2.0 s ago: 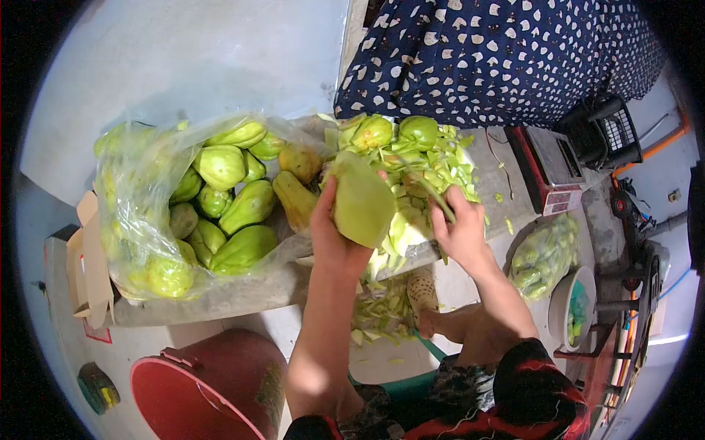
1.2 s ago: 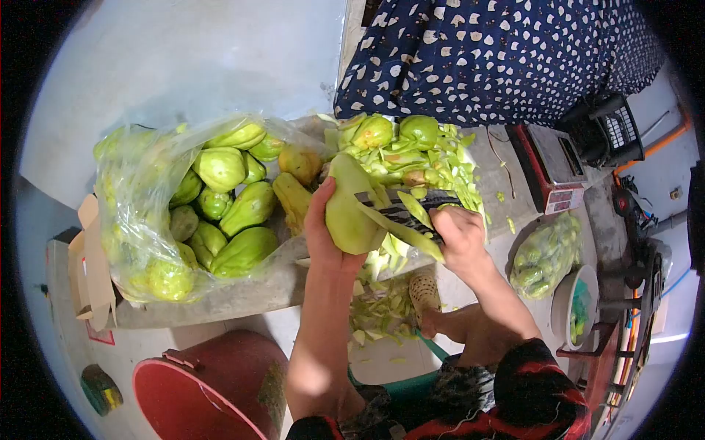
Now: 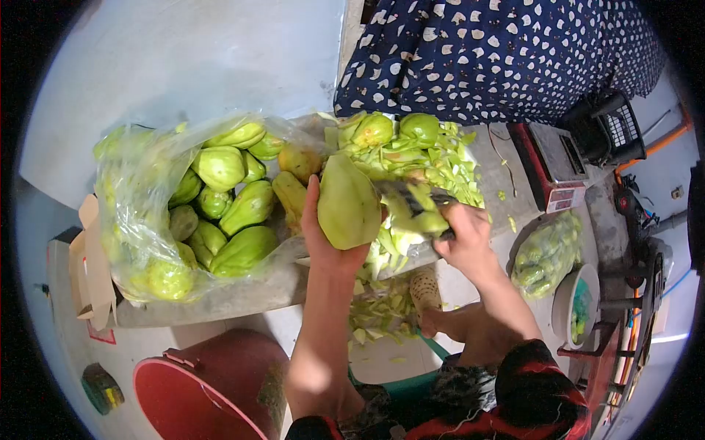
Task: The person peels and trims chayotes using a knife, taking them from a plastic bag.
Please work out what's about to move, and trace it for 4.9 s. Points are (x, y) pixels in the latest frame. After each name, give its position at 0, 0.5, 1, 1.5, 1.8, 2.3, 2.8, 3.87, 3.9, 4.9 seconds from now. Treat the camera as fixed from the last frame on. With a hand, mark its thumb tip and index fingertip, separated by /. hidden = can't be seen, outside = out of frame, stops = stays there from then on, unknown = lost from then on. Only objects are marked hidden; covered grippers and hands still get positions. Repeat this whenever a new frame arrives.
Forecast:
peeled pale green chayote: (348, 201) (355, 205) (356, 215) (351, 199) (348, 199) (350, 204) (364, 213) (376, 224) (375, 223) (347, 202)
wide-bladed knife: (412, 206) (394, 220) (399, 200) (419, 181) (393, 230) (397, 212) (402, 203) (406, 190) (406, 190) (384, 242)
left hand: (314, 183)/(347, 167) (328, 184)/(358, 171) (322, 186)/(356, 171) (314, 183)/(345, 163) (309, 181)/(347, 164) (321, 183)/(350, 170) (334, 186)/(365, 173) (355, 200)/(375, 177) (354, 199)/(374, 177) (315, 187)/(349, 174)
right hand: (432, 221)/(444, 214) (423, 242)/(431, 230) (423, 229)/(434, 220) (431, 204)/(437, 203) (424, 242)/(427, 230) (426, 237)/(437, 226) (426, 231)/(440, 221) (433, 218)/(444, 209) (433, 221)/(445, 211) (416, 243)/(429, 253)

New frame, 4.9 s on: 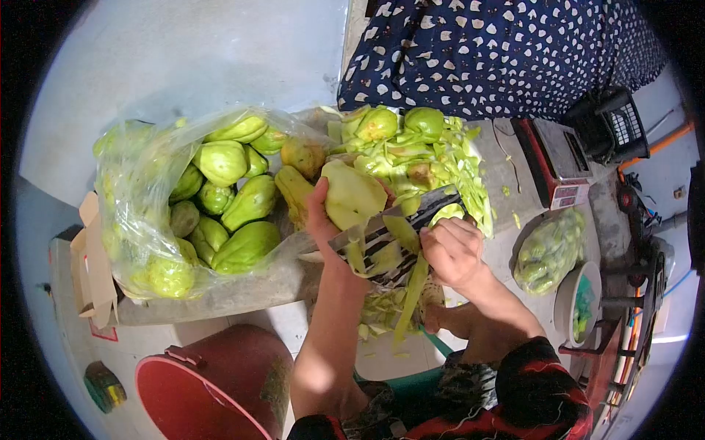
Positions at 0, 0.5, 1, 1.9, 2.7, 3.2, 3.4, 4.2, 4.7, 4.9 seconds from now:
peeled pale green chayote: (352, 197) (349, 201) (359, 197) (382, 217) (353, 197) (345, 202) (343, 203) (372, 213) (344, 198) (349, 195)
wide-bladed knife: (390, 238) (402, 214) (402, 228) (410, 188) (392, 242) (399, 218) (399, 216) (416, 177) (396, 224) (394, 232)
left hand: (319, 181)/(354, 168) (320, 179)/(347, 164) (335, 183)/(366, 164) (361, 196)/(389, 176) (317, 184)/(359, 167) (313, 177)/(348, 159) (311, 180)/(345, 158) (347, 194)/(389, 180) (309, 175)/(342, 160) (320, 179)/(353, 166)
right hand: (422, 239)/(436, 250) (430, 234)/(440, 228) (436, 240)/(445, 232) (435, 207)/(445, 202) (419, 241)/(432, 239) (431, 231)/(438, 224) (428, 228)/(438, 225) (435, 203)/(439, 188) (427, 234)/(434, 223) (424, 241)/(429, 229)

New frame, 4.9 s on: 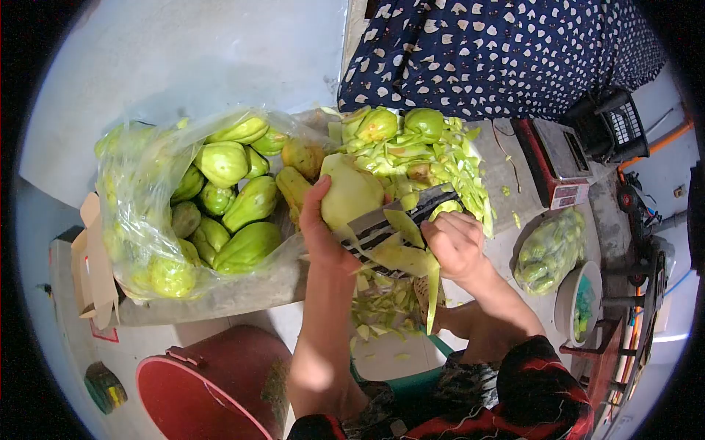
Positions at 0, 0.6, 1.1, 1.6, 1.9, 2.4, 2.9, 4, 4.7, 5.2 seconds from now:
peeled pale green chayote: (350, 196) (356, 192) (359, 209) (379, 218) (356, 203) (353, 191) (347, 206) (356, 202) (349, 195) (323, 195)
wide-bladed knife: (394, 232) (392, 232) (404, 197) (405, 179) (438, 178) (388, 231) (401, 203) (402, 207) (460, 161) (445, 171)
left hand: (321, 179)/(354, 167) (337, 183)/(359, 170) (342, 185)/(367, 171) (353, 191)/(386, 176) (328, 185)/(364, 167) (326, 180)/(350, 169) (318, 183)/(349, 166) (328, 179)/(359, 164) (313, 177)/(348, 159) (285, 179)/(305, 163)
right hand: (424, 241)/(429, 229) (424, 242)/(436, 232) (427, 224)/(441, 220) (431, 203)/(442, 199) (443, 196)/(449, 191) (423, 233)/(430, 227) (430, 220)/(441, 216) (429, 228)/(442, 224) (448, 184)/(456, 186) (443, 178)/(447, 184)

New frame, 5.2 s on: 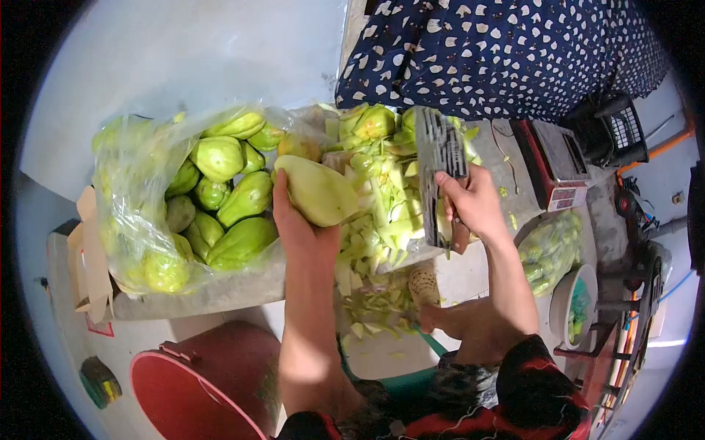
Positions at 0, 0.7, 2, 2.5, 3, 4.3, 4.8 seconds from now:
peeled pale green chayote: (317, 191) (323, 197) (347, 218) (359, 213) (394, 204) (411, 207) (417, 214)
wide-bladed knife: (442, 170) (401, 235) (369, 244) (417, 210) (440, 205) (403, 239) (381, 232)
left hand: (279, 174)/(299, 159) (282, 183)/(303, 166) (302, 181)/(311, 167) (312, 188)/(328, 171) (380, 203)/(376, 172) (395, 198)/(391, 189) (401, 205)/(385, 183)
right hand: (439, 177)/(443, 183) (389, 253)/(400, 256) (383, 253)/(395, 262) (403, 238)/(403, 238) (421, 231)/(421, 228) (409, 241)/(411, 224) (398, 252)/(393, 237)

